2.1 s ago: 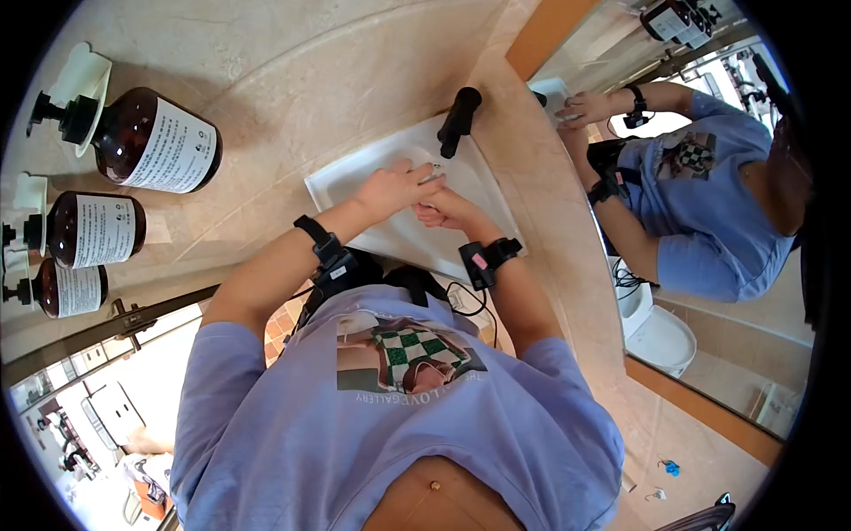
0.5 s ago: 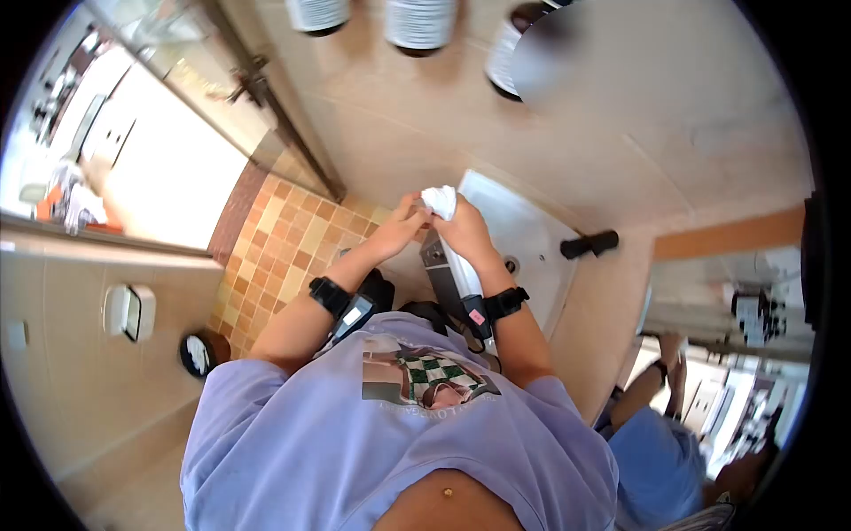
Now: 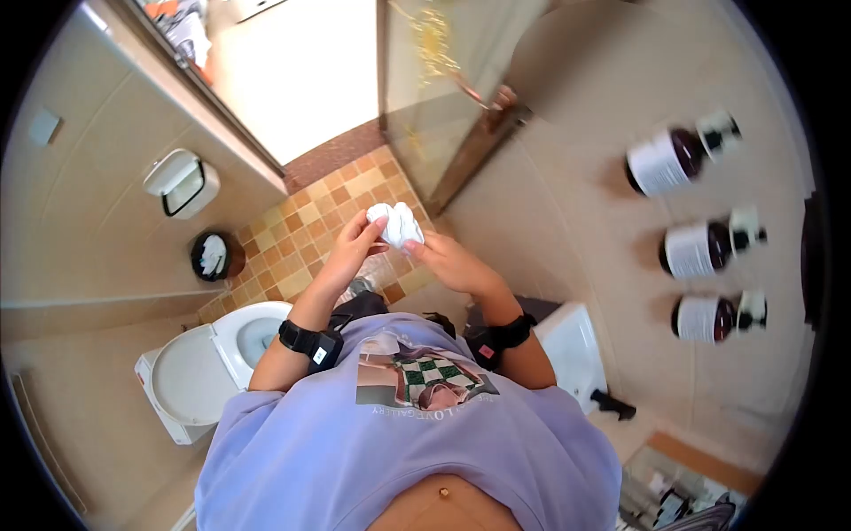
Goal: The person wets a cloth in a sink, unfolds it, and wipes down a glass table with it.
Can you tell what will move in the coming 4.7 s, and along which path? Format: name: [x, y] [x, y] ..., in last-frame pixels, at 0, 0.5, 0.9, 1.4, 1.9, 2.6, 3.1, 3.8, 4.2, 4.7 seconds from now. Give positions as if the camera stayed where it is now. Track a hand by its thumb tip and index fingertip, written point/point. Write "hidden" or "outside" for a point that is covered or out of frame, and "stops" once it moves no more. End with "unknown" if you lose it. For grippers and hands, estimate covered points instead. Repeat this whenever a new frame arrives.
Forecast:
white cloth: [396, 224] [287, 121] [268, 32] [248, 1] outside outside outside outside outside outside
left hand: [381, 219]/[390, 214] [281, 118]/[289, 113] [268, 39]/[266, 35] [254, 1]/[250, 2] outside outside outside outside outside outside
right hand: [406, 247]/[406, 239] [294, 131]/[283, 101] [278, 24]/[270, 23] outside outside outside outside outside outside outside

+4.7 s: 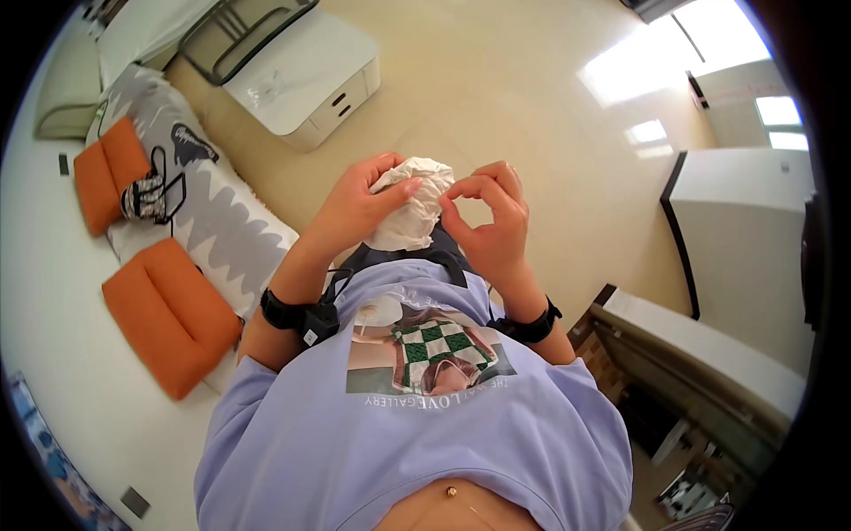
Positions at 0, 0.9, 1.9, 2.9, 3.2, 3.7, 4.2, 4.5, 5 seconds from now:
white cloth: [412, 204] [354, 215] [318, 149] [164, 185] [174, 112] [157, 84] [142, 93] [145, 81] [153, 51]
left hand: [417, 182]/[420, 182] [338, 165]/[352, 189] [259, 172]/[254, 149] [128, 171]/[120, 142] [170, 147]/[170, 129] [124, 118]/[130, 110] [109, 127]/[114, 106] [107, 109]/[122, 97] [118, 63]/[131, 57]
right hand: [444, 202]/[453, 197] [576, 203]/[580, 166] [349, 100]/[332, 123] [145, 160]/[154, 168] [125, 104]/[132, 116] [135, 47]/[132, 62] [132, 51]/[133, 63] [145, 36]/[145, 48] [171, 12]/[171, 23]

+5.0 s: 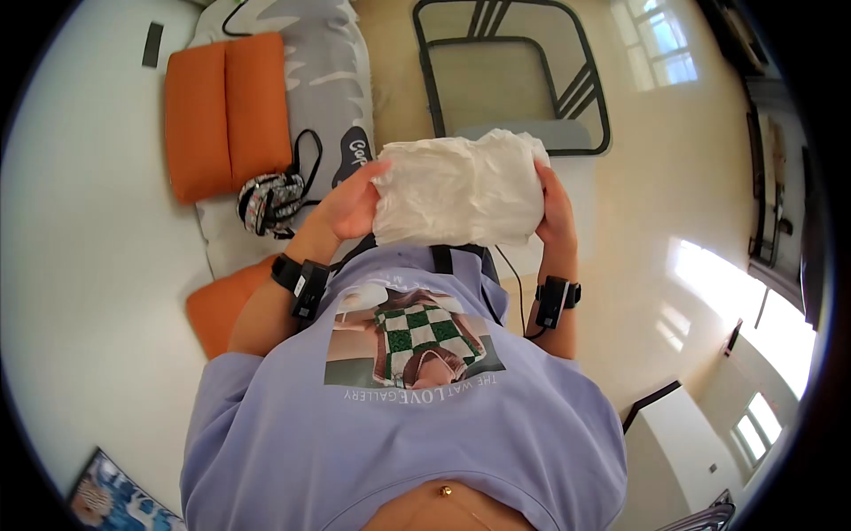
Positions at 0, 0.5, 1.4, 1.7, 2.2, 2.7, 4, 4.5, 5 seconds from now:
white cloth: [460, 190] [529, 132] [475, 131] [468, 117] [542, 139] [502, 148] [477, 133] [496, 136] [494, 134]
left hand: [385, 156]/[419, 164] [441, 74]/[454, 83] [426, 101]/[429, 110] [416, 107]/[424, 109] [439, 127]/[444, 130] [457, 121]/[463, 127] [464, 107]/[462, 115] [498, 113]/[498, 111] [475, 117]/[485, 122]
right hand: [541, 162]/[516, 157] [578, 131]/[558, 129] [444, 116]/[457, 103] [489, 133]/[486, 131] [515, 134]/[532, 124] [497, 168]/[495, 170] [467, 159]/[476, 155] [508, 154]/[517, 155] [481, 153]/[490, 152]

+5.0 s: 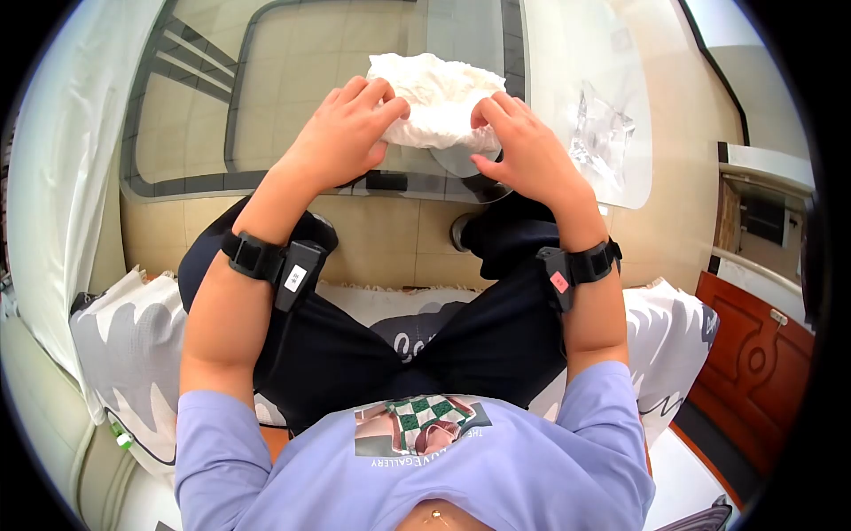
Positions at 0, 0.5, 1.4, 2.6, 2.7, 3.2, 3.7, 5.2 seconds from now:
white cloth: [437, 101] [436, 154] [428, 122] [384, 131] [342, 160] [457, 136] [427, 142] [217, 167]
left hand: [378, 135]/[401, 114] [377, 62]/[389, 87] [331, 94]/[334, 64] [316, 101]/[308, 75] [319, 96]/[308, 74] [201, 58]/[269, 34] [448, 170]/[449, 100] [115, 163]/[130, 179]
right hand: [482, 146]/[485, 125] [526, 116]/[508, 125] [392, 127]/[388, 79] [336, 136]/[338, 88] [289, 177]/[282, 129] [429, 128]/[439, 85] [515, 121]/[520, 80] [192, 184]/[177, 145]

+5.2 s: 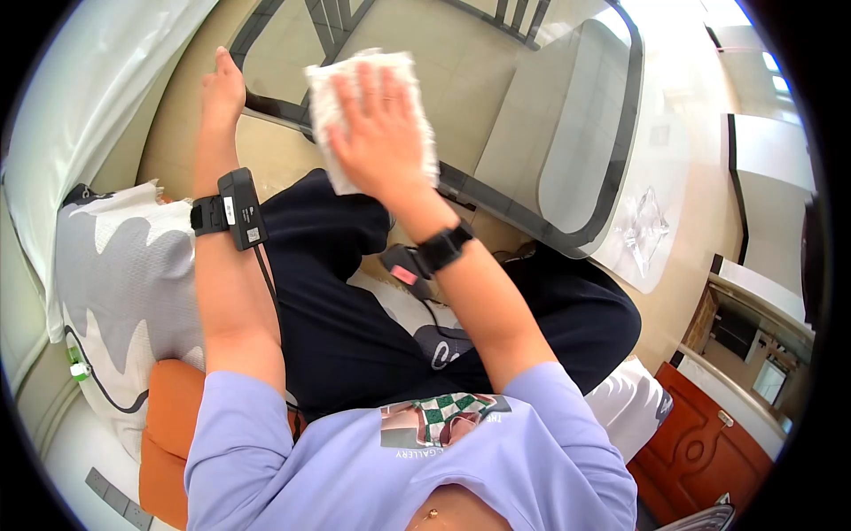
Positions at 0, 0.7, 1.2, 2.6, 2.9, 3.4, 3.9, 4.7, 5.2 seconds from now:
white cloth: [372, 122] [525, 170] [321, 106] [310, 103] [360, 117] [577, 205] [359, 123] [426, 135] [570, 209]
left hand: [221, 50]/[217, 79] [203, 50]/[206, 64] [203, 51]/[210, 73] [214, 45]/[213, 64] [211, 39]/[205, 62] [207, 42]/[214, 59] [203, 38]/[212, 72] [201, 43]/[196, 62] [211, 42]/[210, 61]
right hand: [333, 123]/[340, 73] [506, 161]/[531, 129] [286, 118]/[277, 78] [273, 116]/[277, 70] [327, 132]/[321, 85] [567, 202]/[580, 172] [323, 134]/[332, 82] [413, 150]/[395, 106] [564, 212]/[563, 177]

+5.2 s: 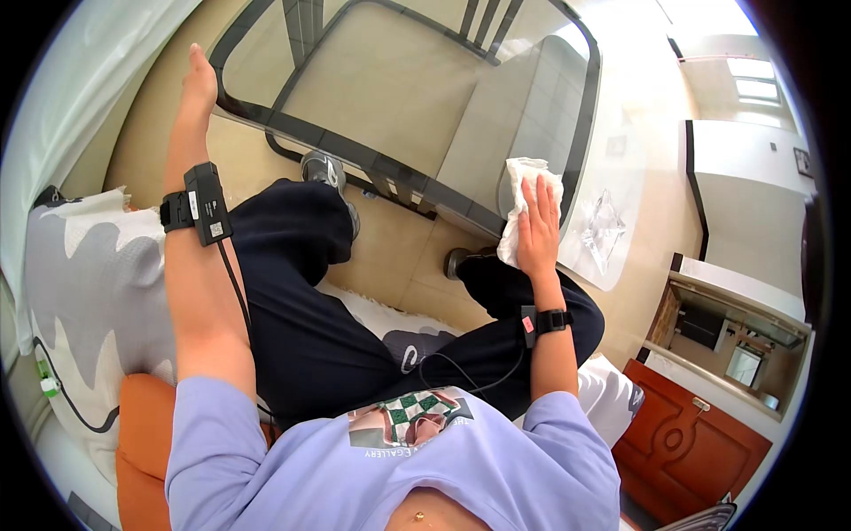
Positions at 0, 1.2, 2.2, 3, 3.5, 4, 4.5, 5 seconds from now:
white cloth: [529, 210] [338, 103] [548, 221] [450, 190] [598, 256] [531, 222] [562, 163] [575, 129]
left hand: [197, 44]/[191, 64] [200, 43]/[196, 76] [206, 49]/[196, 79] [207, 46]/[196, 76] [209, 43]/[196, 77] [209, 46]/[194, 73] [207, 46]/[197, 64] [201, 52]/[200, 79]
right hand: [523, 213]/[522, 181] [323, 109]/[323, 66] [547, 221]/[570, 202] [501, 176]/[468, 135] [606, 252]/[605, 230] [527, 217]/[544, 189] [554, 153]/[571, 133] [570, 132]/[572, 120]

